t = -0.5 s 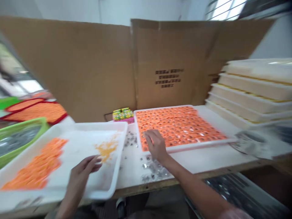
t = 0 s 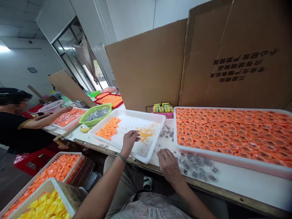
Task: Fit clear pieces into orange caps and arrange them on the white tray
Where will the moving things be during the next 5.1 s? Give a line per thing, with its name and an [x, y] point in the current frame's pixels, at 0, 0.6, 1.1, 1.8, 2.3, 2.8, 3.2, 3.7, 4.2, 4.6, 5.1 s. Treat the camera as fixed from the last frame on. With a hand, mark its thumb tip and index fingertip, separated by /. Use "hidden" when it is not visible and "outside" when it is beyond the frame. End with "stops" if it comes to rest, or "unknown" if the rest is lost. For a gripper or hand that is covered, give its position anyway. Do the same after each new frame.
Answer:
orange cap: hidden hidden [119, 132] [126, 127] [130, 132] [130, 132] [129, 132] [130, 133] [129, 133] [131, 134] [136, 133]
left hand: [138, 131]/[139, 133] [117, 130]/[115, 128] [119, 132]/[117, 131] [128, 128]/[127, 126] [132, 133]/[131, 130] [131, 134]/[131, 131] [131, 134]/[130, 131] [132, 135]/[131, 132] [132, 135]/[131, 132] [132, 137]/[133, 133] [131, 131]/[134, 129]
right hand: [161, 156]/[157, 153] [162, 157]/[159, 157] [161, 156]/[158, 157] [161, 156]/[158, 156] [141, 135]/[132, 128] [140, 136]/[135, 128] [140, 136]/[134, 129] [141, 137]/[136, 130] [141, 137]/[136, 131] [132, 136]/[129, 131] [136, 135]/[135, 131]

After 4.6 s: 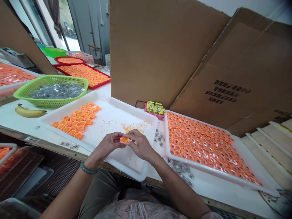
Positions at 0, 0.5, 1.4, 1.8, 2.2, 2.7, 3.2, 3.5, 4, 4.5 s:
orange cap: [125, 140] [131, 138] [131, 141] stops
clear plastic piece: hidden hidden hidden hidden hidden [145, 146] [142, 144] [139, 140] [132, 142] [130, 140]
left hand: [126, 144]/[127, 137] [125, 137]/[128, 132] [134, 138]/[132, 137] [130, 135]/[133, 135] [131, 136]/[133, 135] [131, 137]/[133, 136] [131, 136]/[134, 136] [131, 136]/[134, 136] [133, 138]/[136, 137] [135, 143]/[135, 134]
right hand: [127, 143]/[122, 136] [131, 141]/[130, 135] [151, 153]/[147, 151] [150, 157]/[147, 154] [159, 157]/[155, 149] [148, 145]/[147, 139] [145, 143]/[144, 138] [140, 142]/[139, 138] [133, 138]/[131, 137] [133, 139]/[132, 137]

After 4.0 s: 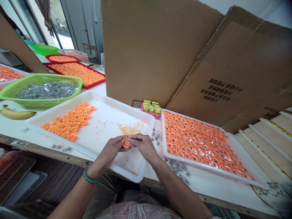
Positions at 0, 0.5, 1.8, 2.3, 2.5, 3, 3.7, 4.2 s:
orange cap: [127, 143] [125, 141] [172, 128] hidden hidden hidden hidden hidden
clear plastic piece: [127, 142] [126, 141] [172, 128] hidden hidden hidden hidden hidden
right hand: [129, 139]/[127, 137] [129, 140]/[127, 137] [175, 128]/[173, 128] [199, 125]/[194, 127] [197, 123]/[195, 129] [159, 151]/[156, 146] [152, 168]/[148, 160] [152, 167]/[148, 159]

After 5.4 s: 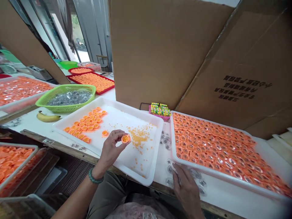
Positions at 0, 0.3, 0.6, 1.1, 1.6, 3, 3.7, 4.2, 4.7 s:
orange cap: [125, 139] [128, 142] [126, 142] [127, 141] [130, 142] [136, 145] [133, 142] stops
left hand: [129, 141]/[128, 135] [131, 144]/[130, 138] [130, 144]/[130, 140] [131, 143]/[130, 140] [135, 144]/[131, 141] [139, 142]/[137, 139] [136, 139]/[136, 138] [133, 137]/[132, 135] [134, 137]/[132, 135]
right hand: [173, 171]/[171, 164] [152, 154]/[144, 145] [143, 151]/[133, 137] [141, 151]/[132, 136] [143, 153]/[136, 140] [172, 168]/[167, 161] [142, 147]/[137, 143] [138, 147]/[134, 140] [138, 146]/[138, 141]

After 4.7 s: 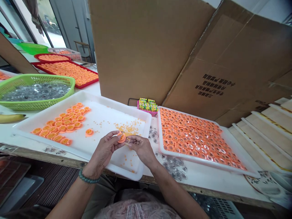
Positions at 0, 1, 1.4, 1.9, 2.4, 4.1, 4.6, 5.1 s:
orange cap: [121, 137] [124, 139] [124, 139] [124, 141] [123, 140] [169, 129] hidden hidden
clear plastic piece: [127, 140] [133, 143] [131, 140] [125, 138] [123, 139] [170, 129] hidden hidden
left hand: [122, 135]/[121, 132] [123, 136]/[124, 135] [124, 135]/[125, 135] [125, 136]/[128, 135] [126, 138]/[125, 136] unknown
right hand: [127, 144]/[127, 138] [135, 141]/[134, 136] [133, 140]/[133, 137] [126, 137]/[125, 136] [126, 146]/[128, 130] [171, 127]/[169, 128] unknown

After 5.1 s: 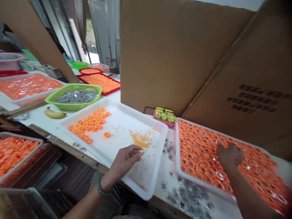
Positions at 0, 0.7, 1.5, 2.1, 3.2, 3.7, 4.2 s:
orange cap: [107, 135] [105, 135] [136, 148] [138, 152] [128, 144] [132, 147] [135, 148]
left hand: [143, 153]/[143, 150] [131, 151]/[131, 162] [135, 146]/[139, 142] [136, 148]/[141, 144] [130, 141]/[133, 140] [132, 143]/[136, 143] [135, 144]/[137, 144]
right hand: [220, 135]/[219, 136] [108, 137]/[106, 135] [136, 151]/[133, 144] [147, 145]/[146, 134] [144, 143]/[141, 144] [142, 141]/[139, 140] [164, 190]/[164, 191]

